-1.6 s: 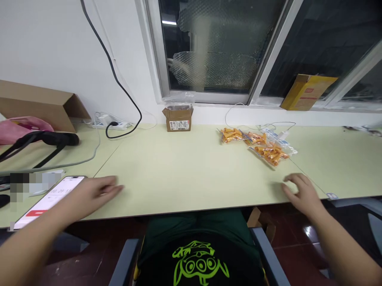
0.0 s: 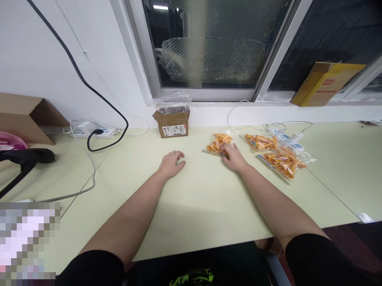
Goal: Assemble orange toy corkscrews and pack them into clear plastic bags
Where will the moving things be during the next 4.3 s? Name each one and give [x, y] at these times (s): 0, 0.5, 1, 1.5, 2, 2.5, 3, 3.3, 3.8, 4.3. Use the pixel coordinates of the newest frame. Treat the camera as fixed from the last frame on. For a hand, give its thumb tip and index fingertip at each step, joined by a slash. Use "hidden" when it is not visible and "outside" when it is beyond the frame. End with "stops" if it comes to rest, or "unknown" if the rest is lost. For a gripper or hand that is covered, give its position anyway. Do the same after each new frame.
clear plastic bag with colorful header: [219, 144] [203, 153] [210, 157] [208, 162] [211, 163] [227, 159] [258, 151] [253, 134] [205, 166] [203, 173]
bunch of orange toy corkscrew parts: [219, 144] [203, 153] [210, 156] [207, 160] [200, 162] [198, 161] [199, 159] [201, 161] [197, 164] [197, 164]
left hand: [184, 162]/[183, 158] [192, 166]/[195, 152] [211, 186]/[221, 180] [203, 173]/[207, 171] [196, 165]/[194, 155] [198, 171]/[196, 158] [197, 169]/[197, 164] [200, 167]/[199, 158] [181, 155]/[174, 141] [184, 154]/[183, 154]
right hand: [225, 158]/[220, 154] [214, 164]/[206, 161] [221, 153]/[226, 152] [217, 157]/[218, 150] [220, 153]/[220, 146] [246, 144]/[248, 138] [284, 142]/[287, 141] [281, 143]/[285, 142] [226, 153]/[233, 145] [224, 157]/[225, 149]

